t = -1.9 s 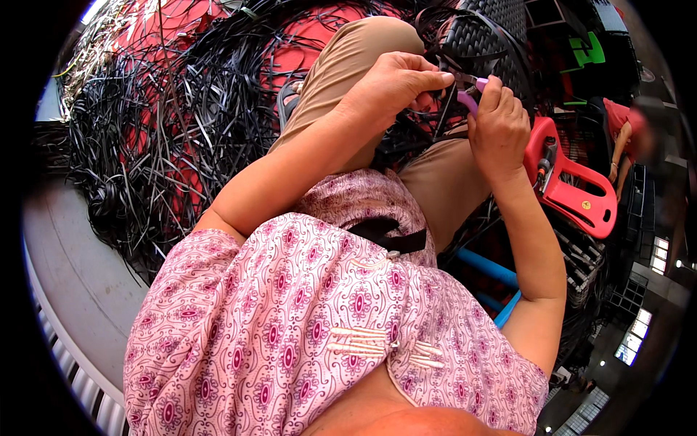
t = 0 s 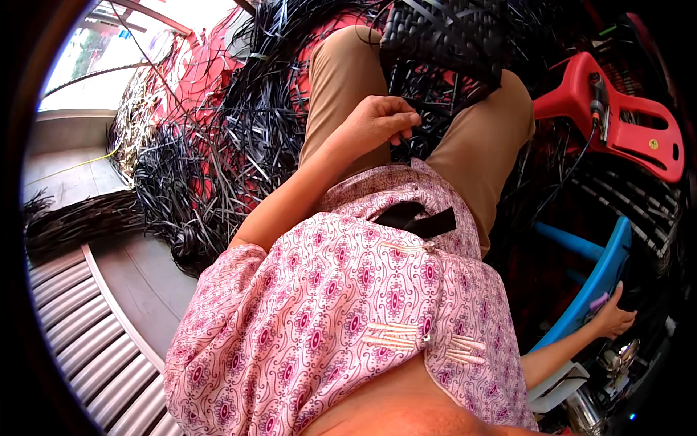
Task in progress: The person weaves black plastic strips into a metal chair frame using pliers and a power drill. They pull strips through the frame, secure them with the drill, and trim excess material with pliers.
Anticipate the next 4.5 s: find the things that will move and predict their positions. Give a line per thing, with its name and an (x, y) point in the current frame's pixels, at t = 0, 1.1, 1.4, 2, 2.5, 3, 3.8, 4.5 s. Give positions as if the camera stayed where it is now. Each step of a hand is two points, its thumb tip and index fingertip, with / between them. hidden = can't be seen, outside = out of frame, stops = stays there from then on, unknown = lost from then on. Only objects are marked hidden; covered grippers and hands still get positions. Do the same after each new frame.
metal chair frame with black weave: (444, 33) (444, 33) (444, 33) (444, 33) (444, 33) outside outside outside
black plastic strip: (404, 133) (416, 27) hidden hidden hidden (401, 53) (403, 47) (414, 50)
left hand: (415, 115)/(416, 121) (425, 5)/(431, 25) (455, 114)/(455, 71) (354, 205)/(384, 160) (271, 86)/(295, 92) (398, 65)/(391, 53) (407, 47)/(409, 60) (418, 53)/(421, 67)
right hand: (623, 284)/(638, 313) (467, 44)/(481, 19) (531, 137)/(504, 48) (512, 259)/(493, 253) (497, 30)/(490, 18) (397, 23)/(405, 24) (396, 8)/(412, 20) (398, 25)/(412, 19)

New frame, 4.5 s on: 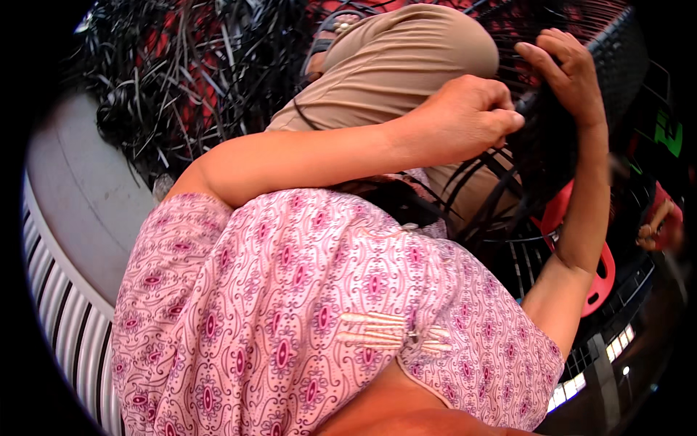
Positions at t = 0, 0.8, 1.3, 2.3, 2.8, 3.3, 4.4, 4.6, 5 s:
metal chair frame with black weave: (588, 82) (605, 87) (600, 83) (606, 89) (606, 86) (605, 79) (602, 97) (598, 99) (603, 105)
black plastic strip: (521, 109) (507, 105) (494, 58) (496, 59) (495, 51) (489, 30) (489, 74) (488, 83) (486, 89)
left hand: (523, 120)/(509, 129) (503, 114)/(489, 126) (491, 72)/(480, 64) (498, 67)/(497, 55) (495, 62)/(487, 52) (497, 47)/(494, 36) (513, 80)/(504, 59) (492, 82)/(478, 72) (487, 86)/(480, 109)
right hand: (525, 48)/(541, 54) (516, 73)/(520, 75) (495, 44)/(505, 55) (499, 31)/(504, 39) (492, 24)/(504, 32) (485, 12)/(497, 24) (523, 36)/(519, 35) (528, 30)/(514, 24) (530, 57)/(510, 51)

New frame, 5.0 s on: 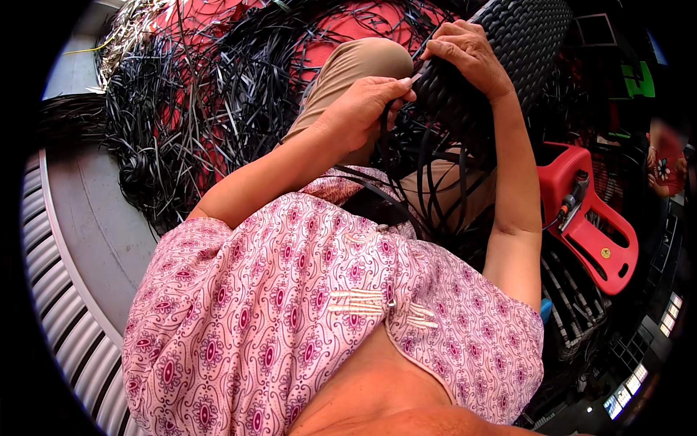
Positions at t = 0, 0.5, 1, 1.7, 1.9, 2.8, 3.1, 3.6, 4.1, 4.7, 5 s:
metal chair frame with black weave: (510, 52) (507, 61) (506, 73) (482, 90) (482, 90) (489, 90) (486, 98) (470, 113) (470, 113) (510, 65) (552, 50)
black plastic strip: (409, 83) (416, 86) (406, 100) (399, 129) (397, 131) (399, 135) (403, 140) (402, 150) (404, 191) (446, 147) (578, 85)
left hand: (409, 80)/(411, 100) (420, 91)/(422, 110) (411, 96)/(412, 108) (405, 120)/(405, 118) (407, 119)/(406, 118) (430, 83)/(420, 79) (424, 99)/(399, 89) (420, 140)/(420, 149) (388, 217)/(383, 207) (411, 97)/(405, 65) (481, 42)/outside
right hand: (436, 48)/(425, 53) (428, 53)/(423, 61) (451, 45)/(445, 49) (404, 146)/(404, 144) (398, 145)/(389, 145) (387, 155)/(386, 164) (383, 169)/(385, 167) (494, 198)/(506, 191) (408, 169)/(402, 160) (444, 160)/(436, 166) (591, 71)/(565, 74)

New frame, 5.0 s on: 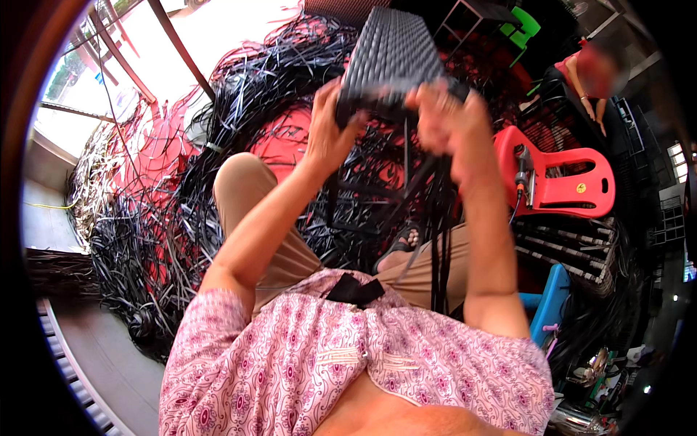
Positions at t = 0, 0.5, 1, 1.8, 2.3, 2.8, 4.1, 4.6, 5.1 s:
metal chair frame with black weave: (394, 93) (417, 75) (434, 111) (355, 51) (307, 66) (359, 103) (395, 200) (402, 176) (390, 172)
black plastic strip: (419, 104) (446, 155) (455, 164) hidden hidden hidden hidden (358, 179) (364, 137)
left hand: (361, 115)/(345, 81) outside outside outside (176, 22)/(190, 33) (260, 151)/(270, 153) (373, 209)/(371, 201) (359, 178)/(364, 172) (368, 156)/(369, 151)
right hand: (418, 88)/(410, 102) (434, 157)/(427, 159) (451, 166)/(447, 165) (483, 142)/(465, 133) (487, 21)/(465, 23) outside (435, 216)/(425, 211) (409, 278)/(403, 274) (413, 178)/(406, 153)

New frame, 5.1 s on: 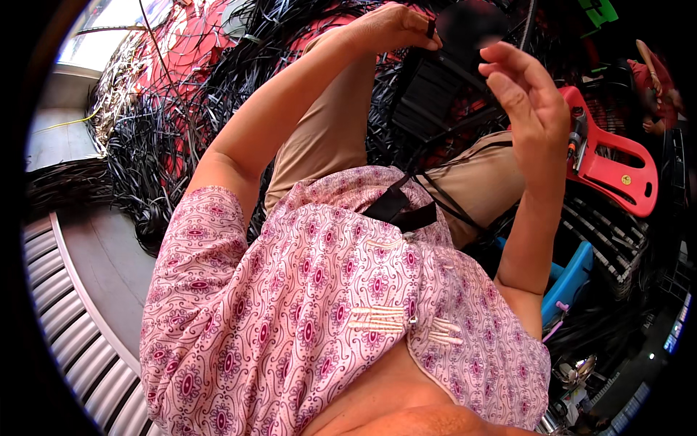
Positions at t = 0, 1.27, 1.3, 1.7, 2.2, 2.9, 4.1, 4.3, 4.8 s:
metal chair frame with black weave: (457, 71) (502, 40) (504, 43) (509, 53) (508, 51) (505, 49) (506, 58) (512, 60) (519, 75)
black plastic strip: (431, 31) (438, 47) (440, 49) (445, 81) (440, 77) (437, 77) (428, 68) (434, 67) (409, 81)
left hand: (432, 51)/(434, 47) (424, 76)/(424, 64) (425, 78)/(424, 66) (430, 106)/(428, 96) (426, 104)/(424, 95) (422, 96)/(423, 84) (419, 87)/(417, 84) (424, 89)/(417, 88) (414, 69)/(416, 70)
right hand: (493, 74)/(487, 48) (452, 26)/(447, 32) (455, 29)/(449, 35) (464, 62)/(457, 66) (457, 56)/(452, 62) (454, 55)/(448, 59) (445, 52)/(441, 53) (447, 53)/(443, 55) (508, 155)/(539, 149)

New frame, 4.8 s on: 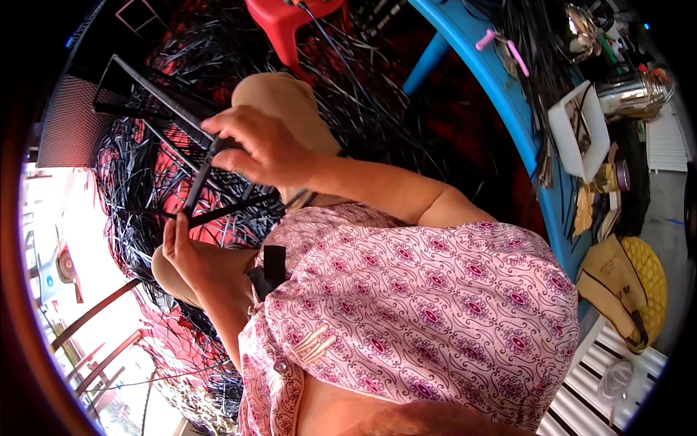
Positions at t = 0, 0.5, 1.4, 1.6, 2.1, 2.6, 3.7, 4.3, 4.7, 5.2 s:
metal chair frame with black weave: (163, 136) (204, 161) (225, 236) (221, 233) (177, 205) (145, 176) (136, 158) (130, 164) stops
black plastic strip: (191, 221) (191, 230) (176, 340) (171, 339) (160, 310) (152, 281) (152, 253) stops
left hand: (181, 218)/(182, 215) (176, 236)/(177, 226) (197, 347)/(203, 336) (194, 341)/(199, 330) (168, 312)/(171, 304) (145, 278)/(150, 268) (159, 253)/(161, 254) (160, 257)/(161, 264) (159, 254)/(160, 260) (159, 254)/(160, 258)
right hand: (222, 162)/(212, 127) (454, 130)/(461, 124) (519, 140)/(532, 129) (514, 145)/(530, 134) (494, 178)/(510, 167) (481, 177)/(496, 170) (450, 163)/(447, 164) (435, 159)/(433, 162) (431, 163)/(428, 165) (429, 164)/(427, 167)

